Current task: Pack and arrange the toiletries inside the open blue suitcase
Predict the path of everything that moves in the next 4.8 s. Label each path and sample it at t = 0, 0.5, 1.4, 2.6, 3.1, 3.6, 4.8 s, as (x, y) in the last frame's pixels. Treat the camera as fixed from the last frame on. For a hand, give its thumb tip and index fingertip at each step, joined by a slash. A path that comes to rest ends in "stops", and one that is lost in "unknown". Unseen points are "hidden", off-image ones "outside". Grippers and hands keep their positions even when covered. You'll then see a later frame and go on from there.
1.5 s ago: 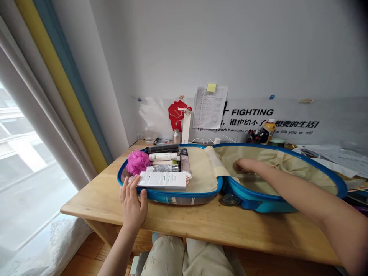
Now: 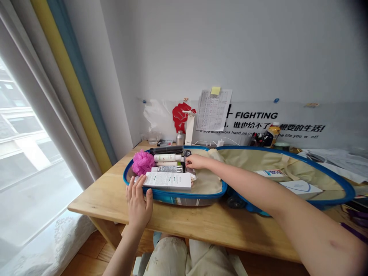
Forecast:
toothpaste tube: (270, 173) (270, 173) hidden (254, 151) (196, 150) (192, 162) (194, 162)
right hand: (185, 167)/(187, 166) (189, 169)/(187, 167) (211, 148)/(208, 149) (251, 155)/(251, 150) (201, 160)/(193, 166) (198, 166)/(188, 164) (277, 172)/(284, 171)

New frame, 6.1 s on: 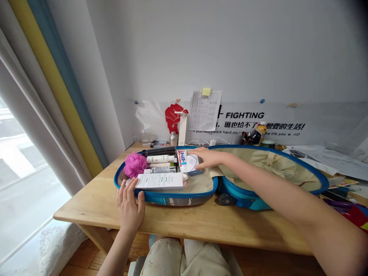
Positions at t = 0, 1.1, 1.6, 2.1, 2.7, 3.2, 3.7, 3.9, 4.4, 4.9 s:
blue suitcase: (222, 179) (222, 179) (213, 180) (199, 181) (203, 186) stops
small white and blue box: (193, 163) (199, 170) (199, 170) (199, 170) (199, 170) (176, 165) (165, 162) (160, 163) (238, 181) (247, 190)
left hand: (140, 191)/(137, 179) (193, 194)/(194, 194) (176, 193)/(179, 194) (143, 189)/(148, 189) (138, 165)/(139, 166) unknown
right hand: (195, 169)/(187, 154) (268, 195)/(262, 189) (258, 196)/(254, 192) (224, 201)/(221, 196) (271, 196)/(261, 178) (282, 200)/(271, 183) (280, 201)/(274, 185) stops

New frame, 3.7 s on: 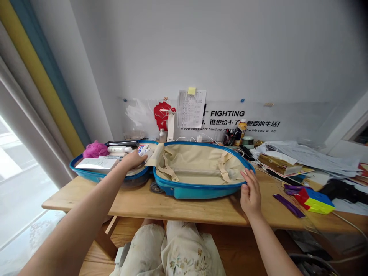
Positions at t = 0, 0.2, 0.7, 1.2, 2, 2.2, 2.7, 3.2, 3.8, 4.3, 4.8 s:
small white and blue box: (147, 154) (142, 154) (207, 168) (218, 177) (224, 177) stops
long white box: (97, 164) (97, 164) (97, 164) (97, 164) (97, 164) (97, 164) (99, 165) (106, 149) (198, 172) (193, 177) (189, 172)
left hand: (146, 155)/(138, 153) (143, 149)/(135, 147) (203, 168)/(201, 155) (212, 187)/(210, 177) (220, 179)/(219, 168) (216, 171)/(215, 164) (109, 163)/(118, 152) (114, 157)/(114, 145) (201, 180)/(207, 164) (196, 187)/(198, 170) (148, 144)/(150, 138)

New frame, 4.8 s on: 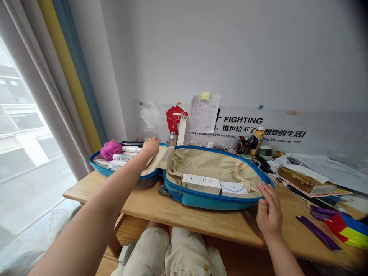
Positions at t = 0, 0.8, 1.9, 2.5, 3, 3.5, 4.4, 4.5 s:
toothpaste tube: (150, 155) (150, 155) (150, 155) (150, 155) (152, 152) (167, 137) (216, 175) (220, 175)
long black box: (132, 144) (139, 139) (212, 190) (207, 189) (203, 189) stops
left hand: (159, 146)/(161, 141) (151, 140)/(152, 134) (215, 196)/(219, 186) (210, 191)/(210, 179) (156, 160)/(149, 153) (164, 145)/(157, 140) (210, 174)/(207, 170) (214, 174)/(212, 170)

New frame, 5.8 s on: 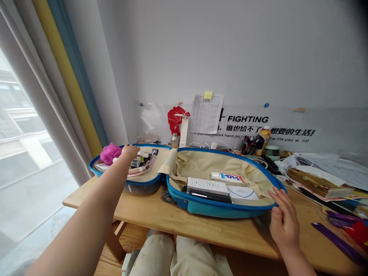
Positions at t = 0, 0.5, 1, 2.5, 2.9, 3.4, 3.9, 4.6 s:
white cosmetic bottle: (140, 146) (161, 136) (201, 168) (198, 176) stops
clear bottle with label: hidden hidden hidden hidden (129, 160) (180, 147) (201, 167) (198, 169)
left hand: (140, 156)/(140, 151) (158, 142)/(162, 134) (196, 173)/(204, 165) unknown

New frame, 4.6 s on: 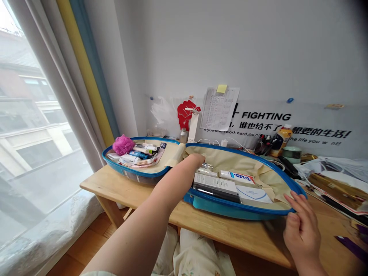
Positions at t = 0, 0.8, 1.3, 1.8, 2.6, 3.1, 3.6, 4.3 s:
pack of cotton swabs: (147, 162) (146, 161) (146, 161) (179, 171) (262, 195) (254, 194) stops
left hand: (205, 168)/(203, 164) (183, 141)/(179, 140) (158, 164)/(152, 157) unknown

